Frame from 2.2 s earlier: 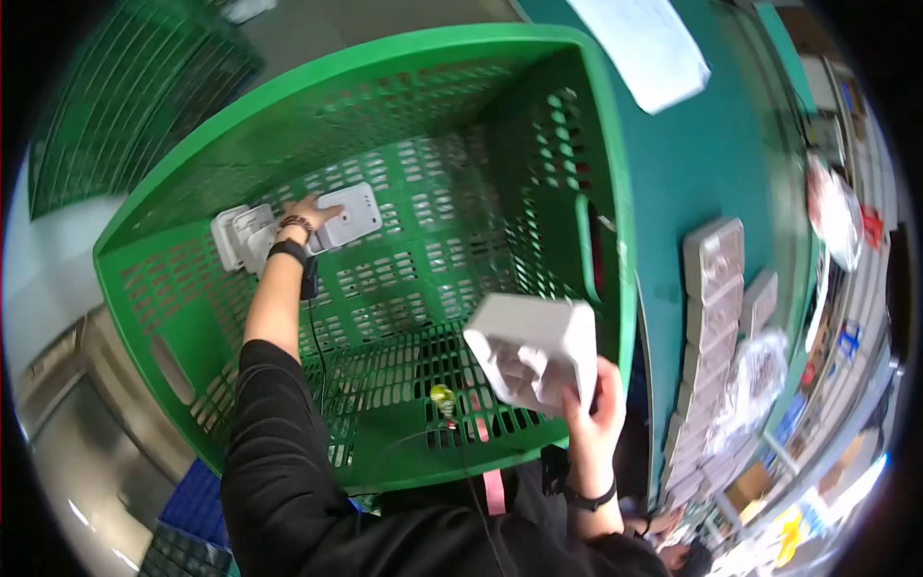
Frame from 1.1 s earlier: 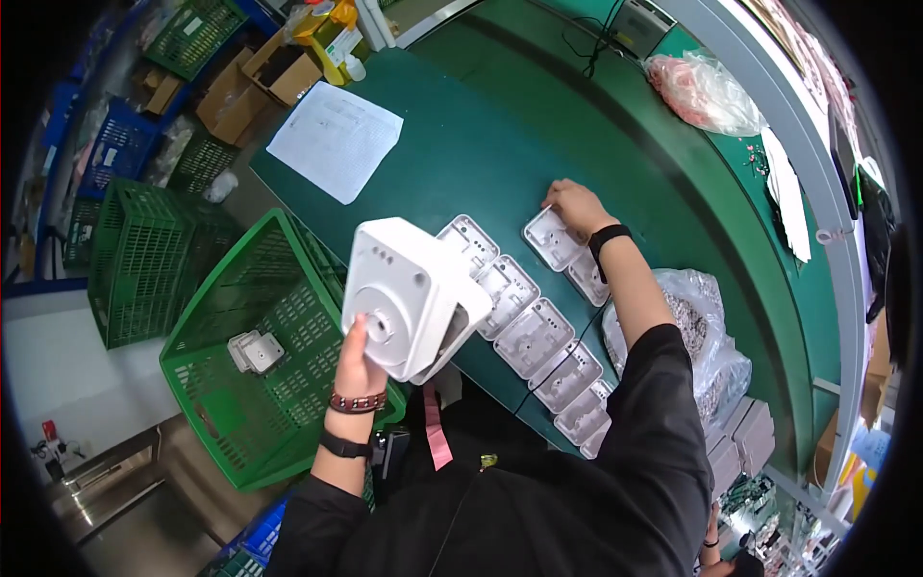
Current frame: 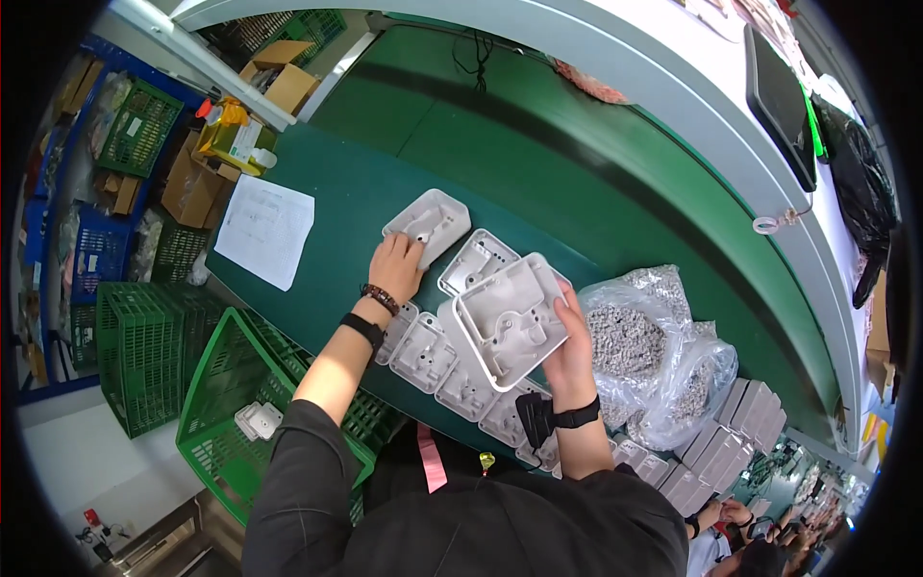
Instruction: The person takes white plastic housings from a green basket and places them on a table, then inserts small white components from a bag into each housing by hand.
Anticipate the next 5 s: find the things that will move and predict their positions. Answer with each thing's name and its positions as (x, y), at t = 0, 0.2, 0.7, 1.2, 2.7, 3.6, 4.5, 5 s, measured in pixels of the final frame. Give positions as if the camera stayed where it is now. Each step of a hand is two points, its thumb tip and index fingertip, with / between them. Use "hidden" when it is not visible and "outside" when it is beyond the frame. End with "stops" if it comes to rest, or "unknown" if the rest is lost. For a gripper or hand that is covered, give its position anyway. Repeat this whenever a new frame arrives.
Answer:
white plastic housing: (428, 226) (429, 235) (437, 244) stops
white plastic housing: (511, 320) (504, 302) (373, 203) (394, 217) stops
white plastic housing: hidden hidden hidden hidden (248, 425) (246, 427) (506, 469) (336, 279)
white plastic housing: hidden hidden hidden hidden (254, 422) (255, 522) (304, 387) (236, 389)
white plastic housing: hidden hidden hidden hidden (279, 420) (266, 518) (234, 375) (204, 414)
left hand: (418, 268)/(416, 246) (425, 291)/(426, 268) (354, 200)/(347, 197) (339, 276)/(309, 246) (278, 425)/(257, 423) (253, 537)/(255, 529) (258, 395)/(280, 365) (203, 424)/(214, 392)
right hand: (557, 302)/(546, 282) (557, 283)/(550, 262) (542, 289)/(529, 282) (397, 400)/(397, 394) (273, 470)/(266, 468) (266, 439)/(260, 431) (479, 507)/(483, 498) (315, 320)/(322, 314)

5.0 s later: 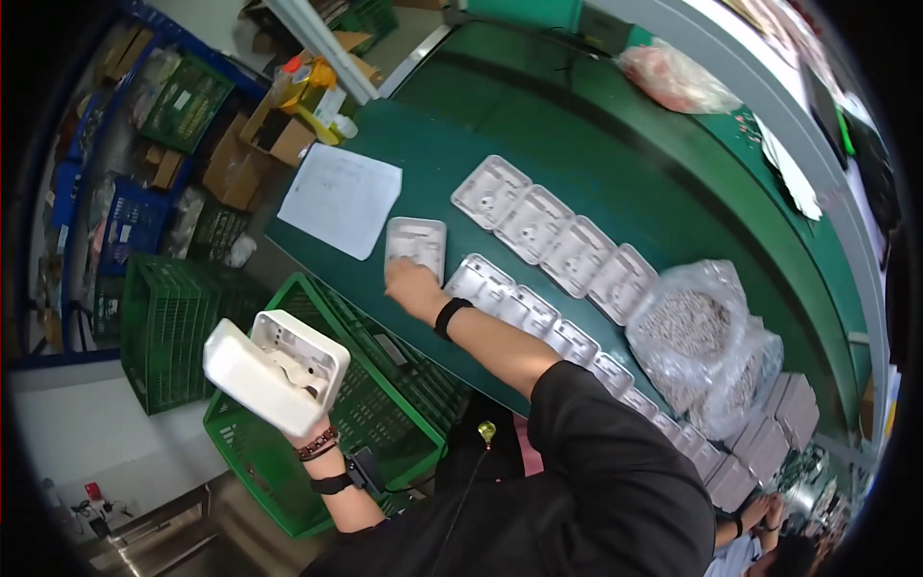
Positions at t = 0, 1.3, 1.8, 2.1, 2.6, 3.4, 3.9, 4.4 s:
white plastic housing: (303, 353) (631, 382) (610, 380) (608, 407) (641, 428) (662, 439) stops
white plastic housing: (260, 381) (625, 432) (661, 421) (640, 438) (682, 451) (692, 452) stops
left hand: (258, 392)/(273, 358) (597, 345)/(596, 345) (583, 332)/(569, 323) (587, 364)/(577, 350) (625, 391)/(617, 377) (679, 328)/(679, 319) (668, 295)/(674, 285) (664, 309)/(659, 298)
right hand: (390, 291)/(398, 285) (668, 470)/(690, 432) (641, 461)/(651, 454) (635, 474)/(638, 470) (664, 449)/(680, 448) (681, 448)/(696, 438) (722, 445)/(730, 437) (697, 451)/(704, 446)

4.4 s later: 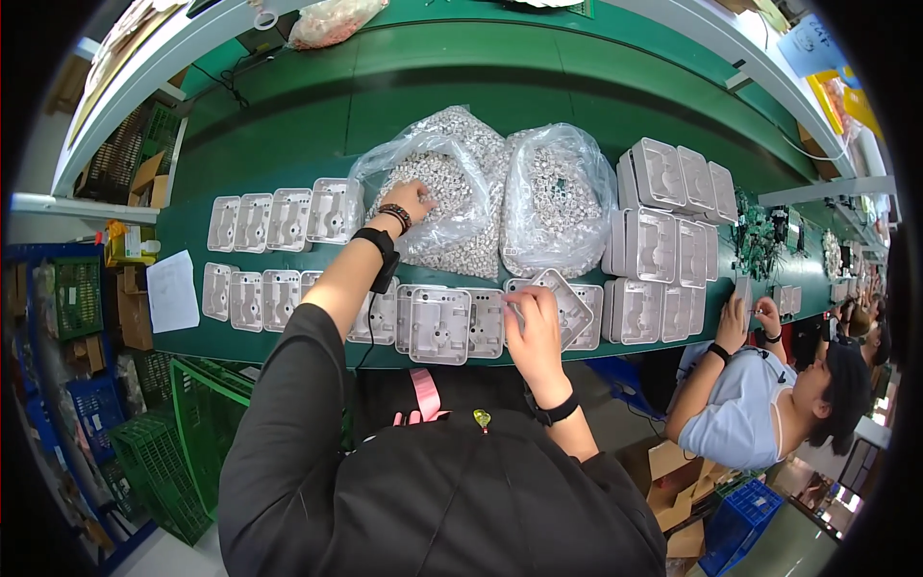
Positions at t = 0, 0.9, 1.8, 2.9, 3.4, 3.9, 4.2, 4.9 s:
small white component: hidden hidden (512, 340) (534, 329) (464, 349) hidden hidden hidden
left hand: (425, 198)/(417, 193) (388, 182)/(389, 180) (436, 291)/(435, 284) (488, 312)/(483, 303) (461, 354)/(461, 353) (427, 320)/(410, 303) (429, 324)/(414, 307) (421, 337)/(434, 316)
right hand: (510, 310)/(511, 299) (514, 305)/(514, 296) (505, 349)/(508, 336) (530, 335)/(545, 322) (474, 361)/(476, 349) (455, 308)/(457, 303) (456, 299)/(459, 295) (438, 361)/(435, 343)

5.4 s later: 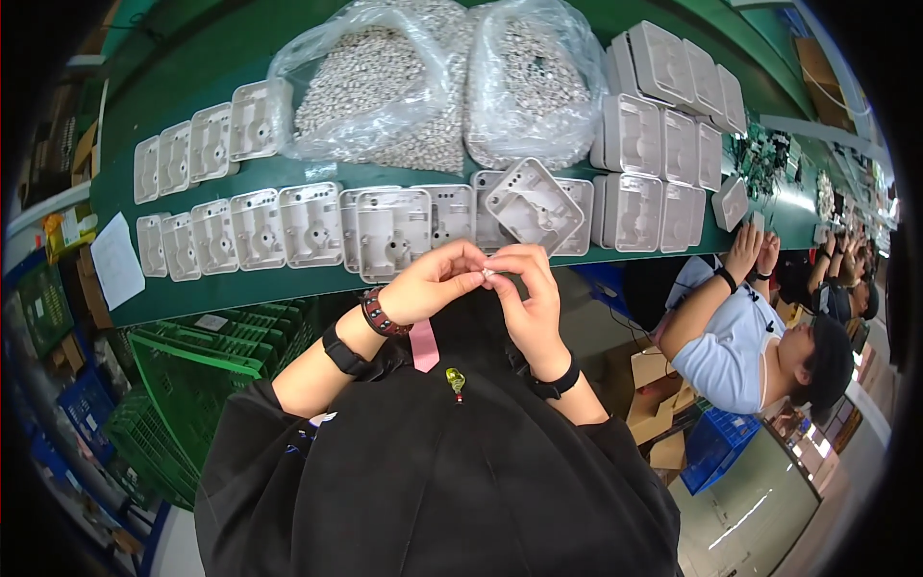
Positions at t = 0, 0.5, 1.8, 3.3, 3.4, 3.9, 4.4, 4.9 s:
white plastic housing: (534, 206) (534, 206) (512, 223) (509, 194) (509, 194) (509, 194) (509, 194) (508, 208)
small white component: (487, 273) (532, 273) hidden hidden hidden hidden hidden hidden
small white component: hidden hidden hidden (562, 93) (549, 119) (519, 232) (515, 236) hidden
left hand: (478, 267)/(492, 259) (530, 276)/(519, 265) (486, 183)/(491, 175) (428, 173)/(434, 158) (456, 170)/(466, 160) (490, 187)/(515, 200) (522, 242)/(512, 249) (485, 195)/(458, 189)
right hand: (490, 275)/(492, 263) (542, 281)/(545, 273) (524, 196)/(524, 190) (553, 99)/(548, 94) (541, 127)/(534, 121) (515, 240)/(513, 206) (524, 250)/(528, 232) (542, 230)/(549, 223)

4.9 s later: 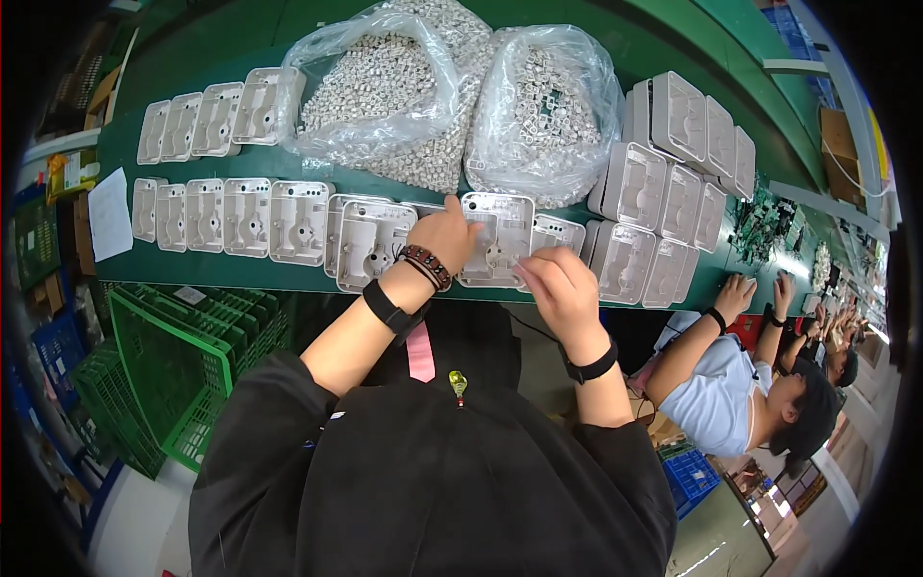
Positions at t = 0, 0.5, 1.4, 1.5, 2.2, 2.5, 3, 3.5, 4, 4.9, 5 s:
white plastic housing: (375, 247) (375, 247) (375, 247) (375, 247) (375, 247) (375, 249) (337, 283) (284, 335) (270, 330) (395, 245) (462, 238)
white plastic housing: (495, 239) (490, 283) (497, 251) (496, 249) (495, 248) (495, 248) (495, 248) (495, 248) (495, 248) (501, 260) (538, 268)
left hand: (474, 222)/(449, 211) (475, 247)/(466, 235) (475, 232)/(462, 220) (469, 232)/(457, 217) (407, 280)/(414, 224) (363, 218)/(344, 183) (331, 246)/(333, 216) (287, 285)/(293, 257) (264, 280)/(271, 247) (341, 220)/(323, 181) (403, 204)/(383, 162)
right hand: (523, 270)/(530, 264) (513, 248)/(507, 240) (535, 234)/(530, 215) (532, 232)/(528, 214) (402, 279)/(407, 268) (403, 274)/(408, 265) (364, 245)/(363, 246) (315, 296)/(306, 288) (360, 306)/(342, 286) (540, 291)/(545, 280) (570, 297)/(575, 288)

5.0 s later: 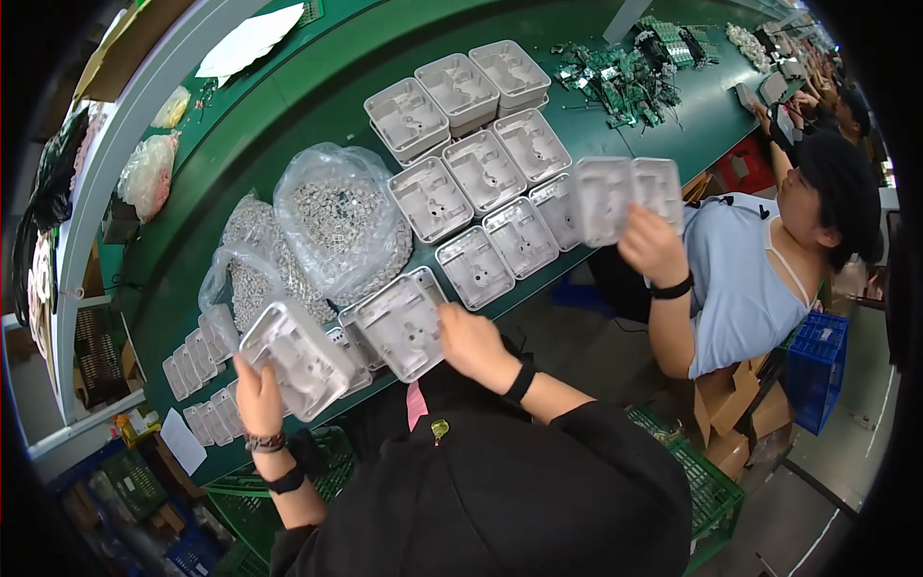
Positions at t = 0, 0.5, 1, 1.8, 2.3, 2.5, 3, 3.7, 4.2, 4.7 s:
white plastic housing: (298, 361) (495, 272) (515, 247) stops
white plastic housing: (402, 329) (559, 247) (573, 214) (540, 221) stops
handful of small white components: hidden hidden hidden hidden hidden hidden hidden (338, 331) (371, 358) (378, 361)
left hand: (268, 362)/(250, 347) (465, 269)/(442, 254) (500, 246)/(471, 238) (263, 389)/(264, 380) (255, 379)/(259, 372) (228, 351)/(235, 342) (287, 340)/(296, 340) (336, 343)/(353, 342) (378, 353)/(386, 354) (387, 355)/(389, 371)
right hand: (446, 329)/(445, 319) (585, 247)/(586, 235) (590, 220)/(592, 210) (259, 292)/(253, 280) (253, 276)/(255, 270) (234, 320)/(237, 318) (272, 384)/(266, 382) (338, 330)/(344, 311) (380, 352)/(375, 347) (395, 356)/(391, 352)

